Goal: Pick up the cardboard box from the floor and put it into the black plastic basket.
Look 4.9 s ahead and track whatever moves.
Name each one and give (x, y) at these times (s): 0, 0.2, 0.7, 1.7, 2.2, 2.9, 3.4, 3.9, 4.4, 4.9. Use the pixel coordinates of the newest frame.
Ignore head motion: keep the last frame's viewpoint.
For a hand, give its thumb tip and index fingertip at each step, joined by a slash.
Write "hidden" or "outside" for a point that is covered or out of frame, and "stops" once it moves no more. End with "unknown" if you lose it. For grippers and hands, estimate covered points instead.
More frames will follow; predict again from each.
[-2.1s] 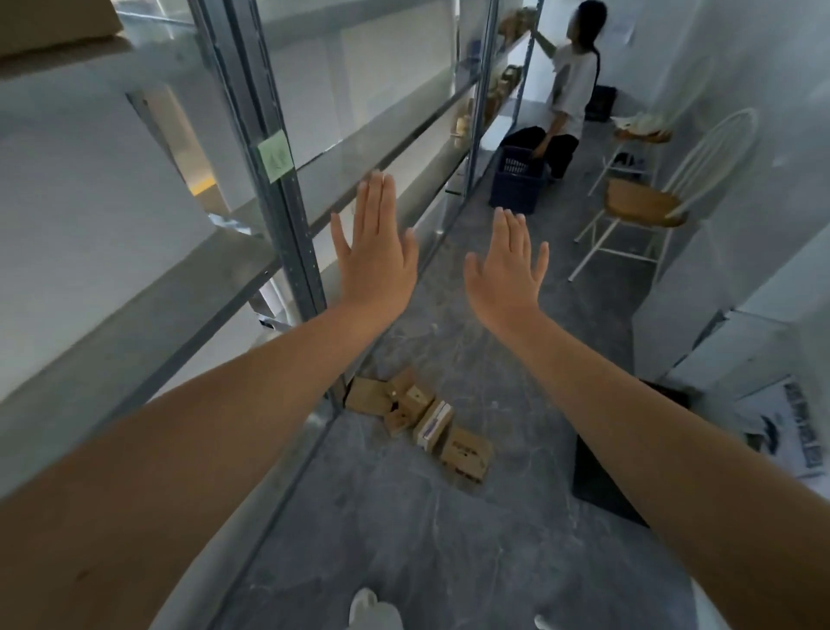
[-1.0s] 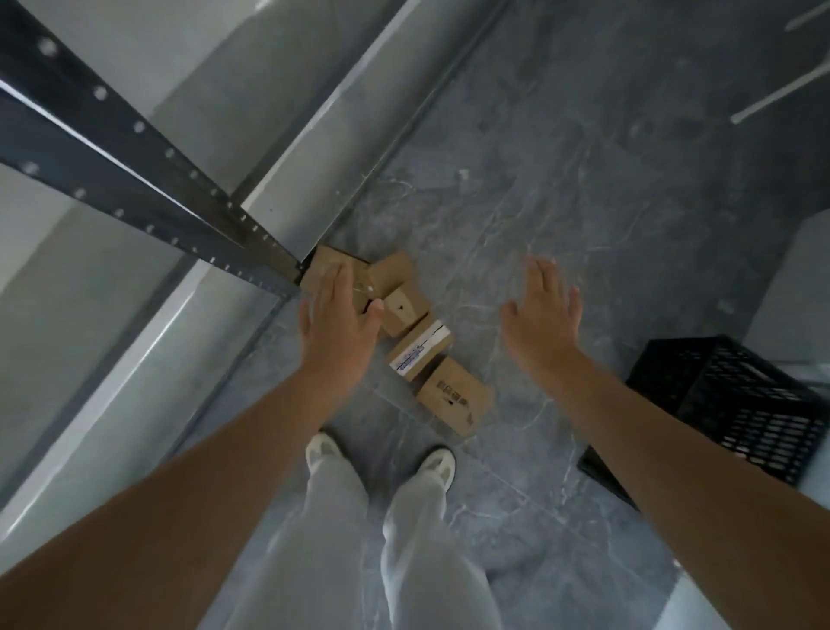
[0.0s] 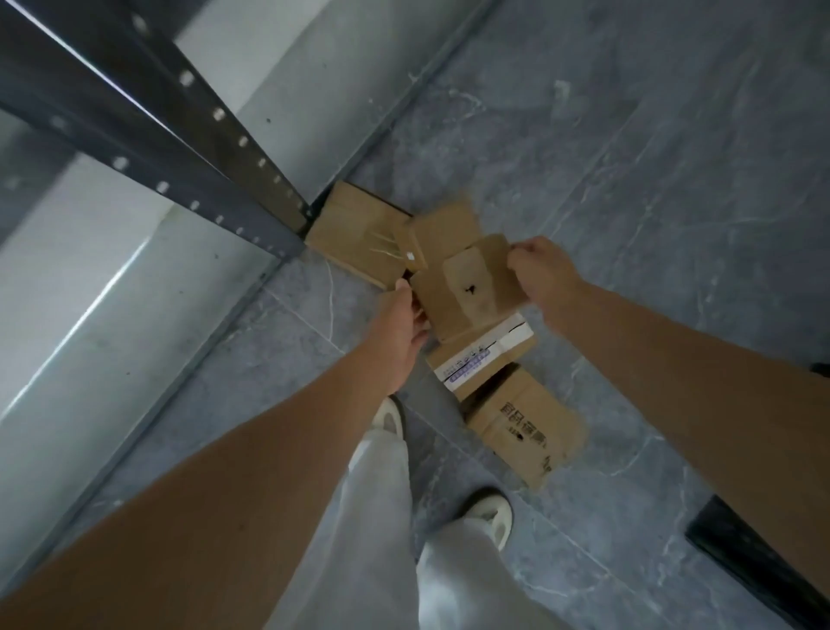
small cardboard box with yellow-marked label: (468, 288) (514, 203) hidden hidden hidden hidden hidden hidden hidden outside
left hand: (406, 282)/(427, 291) (377, 160)/(418, 176) unknown
right hand: (515, 256)/(505, 249) (601, 65)/(573, 134) unknown

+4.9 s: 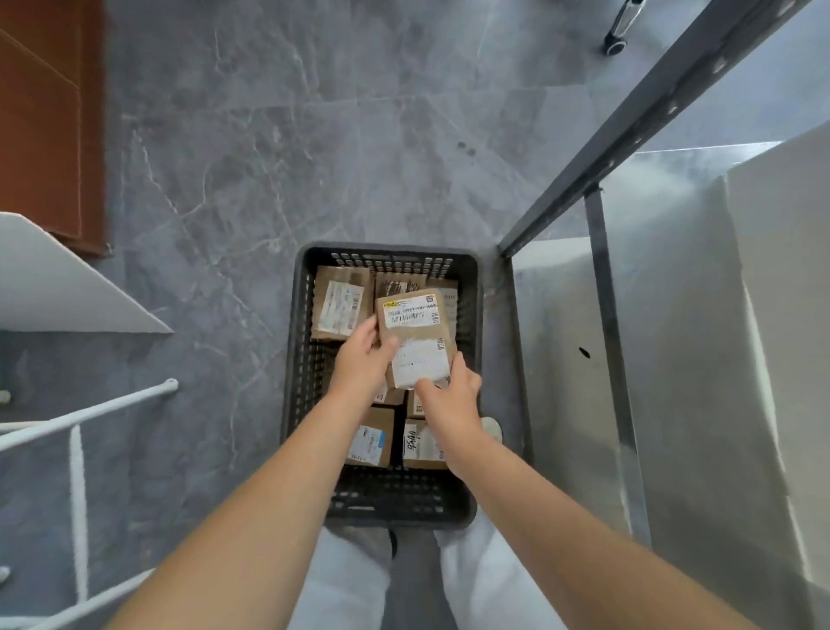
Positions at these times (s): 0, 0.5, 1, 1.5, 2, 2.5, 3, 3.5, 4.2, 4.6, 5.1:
small cardboard box with yellow-marked label: (416, 338) (442, 308) (443, 304) (432, 303) (432, 303) hidden hidden hidden hidden hidden hidden
left hand: (396, 338)/(380, 309) (431, 332)/(418, 301) (429, 322)/(416, 297) (409, 285)/(409, 287) unknown
right hand: (417, 378)/(442, 347) (430, 344)/(449, 318) (421, 349)/(447, 309) (430, 308)/(451, 263) unknown

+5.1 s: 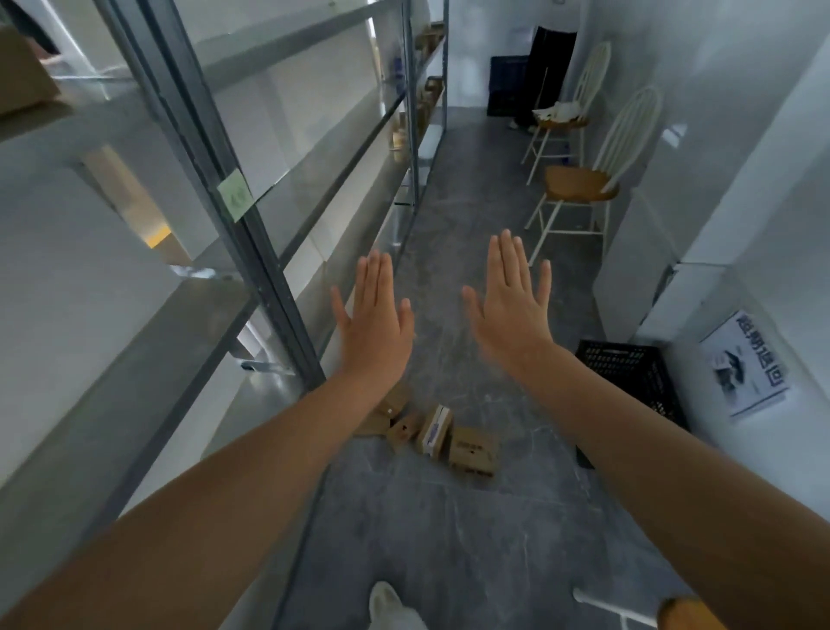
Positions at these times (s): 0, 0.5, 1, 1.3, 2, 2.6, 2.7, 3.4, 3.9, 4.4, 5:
flat cardboard box with red print: (403, 431) (403, 431) (403, 431) (403, 431) (403, 431) (411, 430) (410, 425) (362, 281) (215, 317) hidden hidden
left hand: (401, 297)/(379, 253) (401, 211)/(387, 177) (418, 233)/(402, 211) (416, 299)/(398, 287) (397, 422)/(388, 425) (405, 442)/(404, 439) (402, 438)/(402, 433) (341, 281)/(339, 288) (242, 356)/(184, 349) unknown
right hand: (471, 284)/(502, 237) (456, 209)/(484, 175) (458, 223)/(472, 197) (465, 269)/(469, 249) (427, 397)/(426, 392) (415, 412)/(416, 411) (416, 407)/(419, 403) (378, 246)/(381, 259) (216, 235)/(239, 272) unknown

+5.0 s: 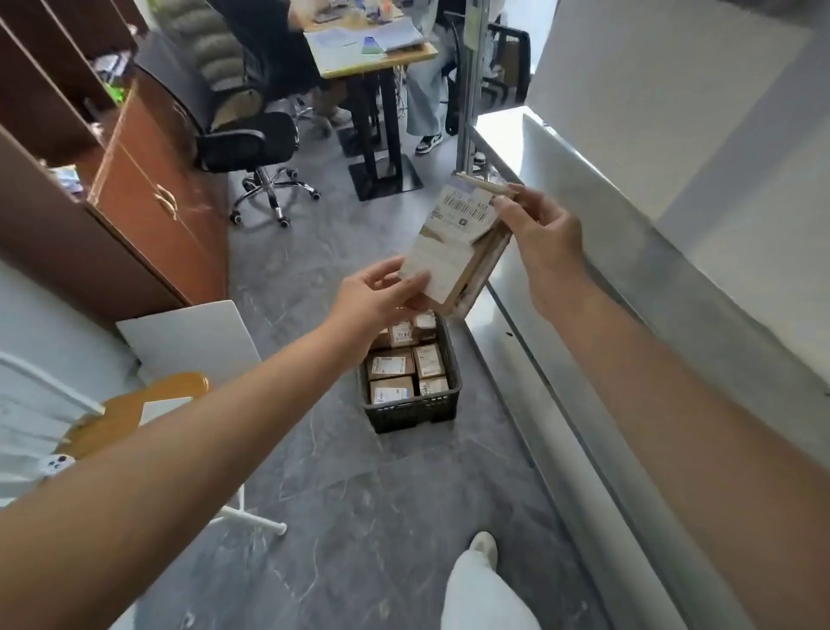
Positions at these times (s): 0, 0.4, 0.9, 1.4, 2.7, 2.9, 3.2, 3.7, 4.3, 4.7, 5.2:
flat cardboard box with red print: (458, 244) (428, 196) (400, 235) (396, 289) (430, 337) (427, 340) (427, 340) hidden hidden hidden hidden
left hand: (424, 284)/(416, 269) (405, 228)/(394, 222) (387, 253)/(388, 258) (388, 297)/(384, 289) (422, 337)/(421, 339) (419, 309)/(416, 310) (391, 194)/(387, 187) outside outside unknown
right hand: (499, 202)/(500, 194) (437, 222)/(440, 194) (413, 244)/(417, 231) (405, 295)/(413, 288) (433, 355)/(438, 343) (426, 318)/(427, 302) (397, 199)/(405, 178) outside unknown

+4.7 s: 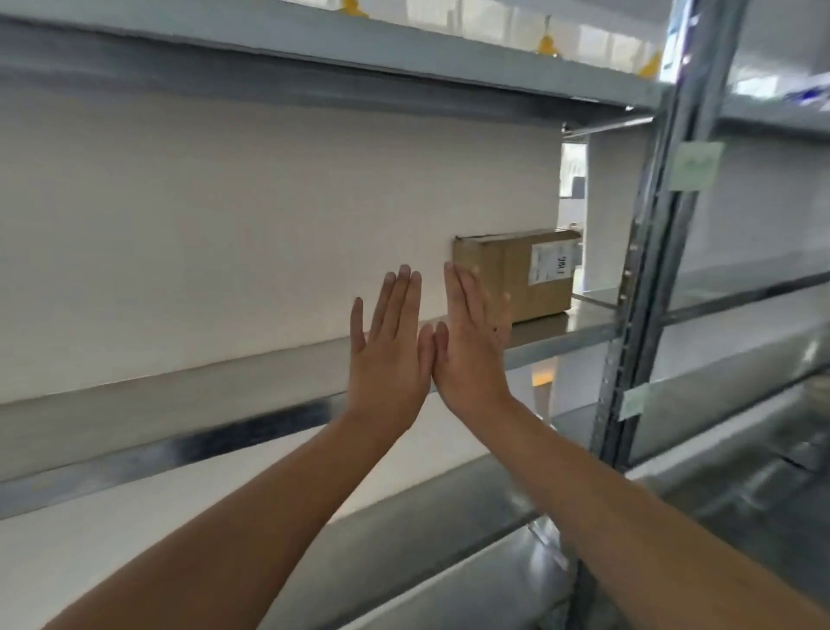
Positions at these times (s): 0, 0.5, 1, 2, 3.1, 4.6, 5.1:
cardboard box with white and purple tape: hidden outside outside outside outside (769, 536) outside
left hand: (421, 324)/(411, 279) (740, 341)/(737, 298) outside outside outside (768, 559)/(733, 545) outside
right hand: (444, 323)/(453, 268) (778, 343)/(815, 295) outside outside outside outside outside/(644, 626)

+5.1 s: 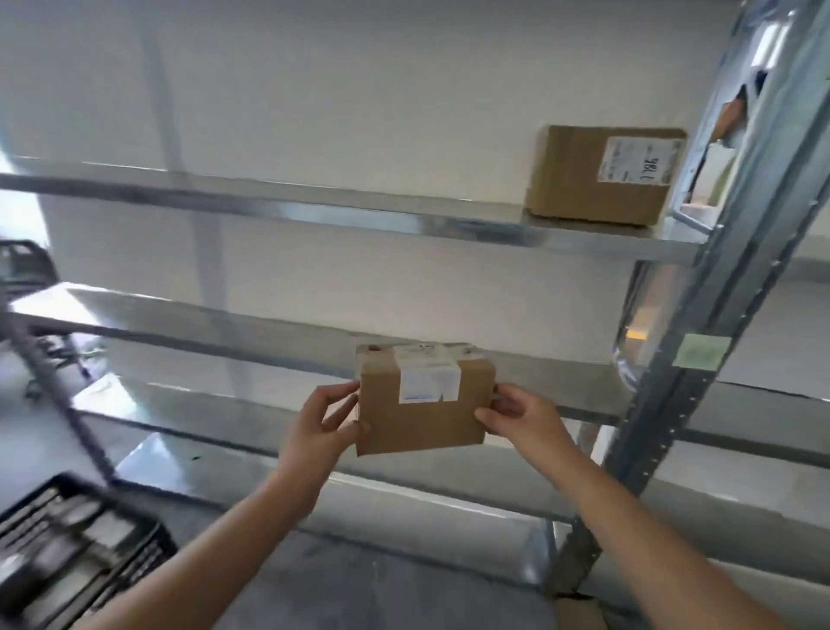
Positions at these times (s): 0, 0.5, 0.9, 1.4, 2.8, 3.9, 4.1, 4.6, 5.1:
cardboard box with white and purple tape: (424, 399) (105, 433) outside outside outside (23, 539) stops
left hand: (368, 426)/(363, 393) outside outside outside outside (31, 555)/(7, 557) (29, 555)/(11, 561) outside outside
right hand: (478, 415)/(477, 392) (159, 451)/(175, 410) (11, 385)/(26, 351) outside outside (54, 531)/(49, 530) (50, 526)/(50, 528) outside outside

